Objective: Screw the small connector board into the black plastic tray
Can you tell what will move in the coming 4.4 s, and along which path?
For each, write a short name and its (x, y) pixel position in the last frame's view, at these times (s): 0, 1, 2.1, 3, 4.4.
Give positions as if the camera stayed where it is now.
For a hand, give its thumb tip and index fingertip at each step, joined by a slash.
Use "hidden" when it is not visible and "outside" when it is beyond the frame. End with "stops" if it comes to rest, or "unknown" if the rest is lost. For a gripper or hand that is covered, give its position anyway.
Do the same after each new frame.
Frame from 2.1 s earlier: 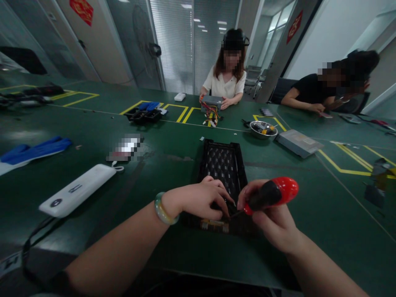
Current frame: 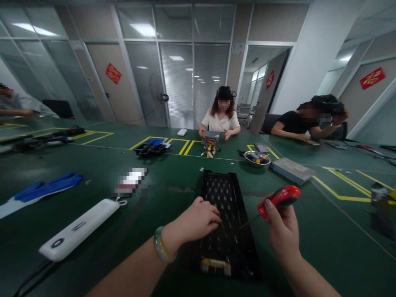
red and black screwdriver: (272, 205) (263, 205) (256, 212) (257, 205) (267, 227)
left hand: (219, 225)/(223, 225) (213, 213)/(214, 214) (217, 232)/(217, 234) (235, 250)/(235, 247) (237, 265)/(245, 247)
right hand: (267, 201)/(268, 199) (253, 208)/(260, 203) (247, 217)/(248, 211) (249, 211)/(250, 205) (258, 235)/(257, 224)

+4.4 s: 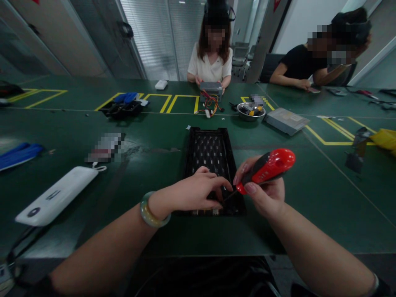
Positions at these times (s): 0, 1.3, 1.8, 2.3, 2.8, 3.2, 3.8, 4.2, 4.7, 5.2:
red and black screwdriver: (257, 174) (253, 176) (258, 182) (243, 175) (253, 184) (239, 174) (249, 173) (257, 173) (273, 149) (226, 166)
right hand: (245, 184)/(246, 173) (237, 195)/(243, 181) (258, 198)/(238, 181) (231, 197)/(230, 169) (253, 199)/(236, 189) (225, 199)/(226, 176) (232, 195)/(224, 177) (260, 181)/(239, 174) (260, 148)/(258, 140) (223, 172)/(215, 157)

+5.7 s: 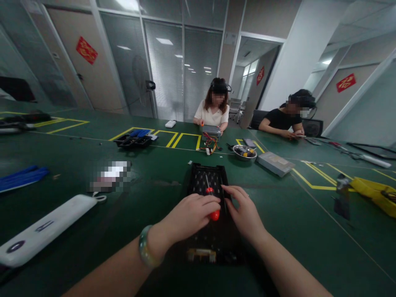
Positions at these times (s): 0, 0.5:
left hand: (210, 215)/(220, 212) (200, 209)/(215, 206)
right hand: (228, 199)/(221, 187) (227, 201)/(231, 190)

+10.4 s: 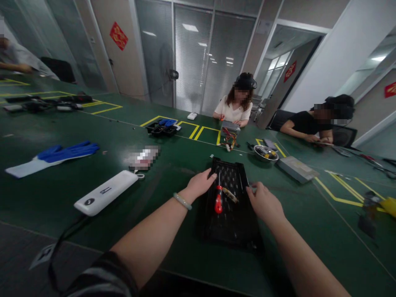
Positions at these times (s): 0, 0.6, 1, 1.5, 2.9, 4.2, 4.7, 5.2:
small connector board: (230, 195) (230, 195) (230, 195) (230, 195) (231, 196) (227, 208) (223, 241) (222, 246)
left hand: (217, 174)/(216, 171) (217, 175)/(215, 172) (217, 176)/(216, 172) (217, 176)/(215, 173) (222, 180)/(221, 169) (226, 176)/(228, 178) (222, 182)/(224, 181) (220, 182)/(224, 181)
right hand: (249, 188)/(250, 190) (235, 236)/(231, 233) (236, 236)/(231, 234) (238, 236)/(230, 233) (244, 214)/(240, 211) (239, 209)/(236, 208) (232, 230)/(229, 234) (229, 235)/(227, 237)

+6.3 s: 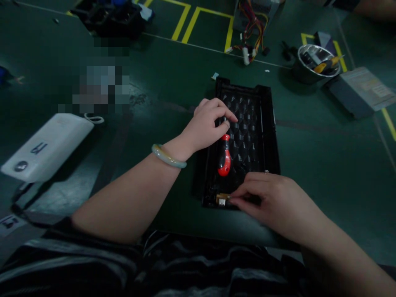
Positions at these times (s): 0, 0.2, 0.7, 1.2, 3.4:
red and black screwdriver: (225, 149) (225, 149) (225, 149) (225, 149) (311, 182)
right hand: (235, 197)/(235, 198) (225, 184)/(220, 181) (215, 186)/(214, 183) (214, 189)/(216, 187) (363, 197)/(346, 146)

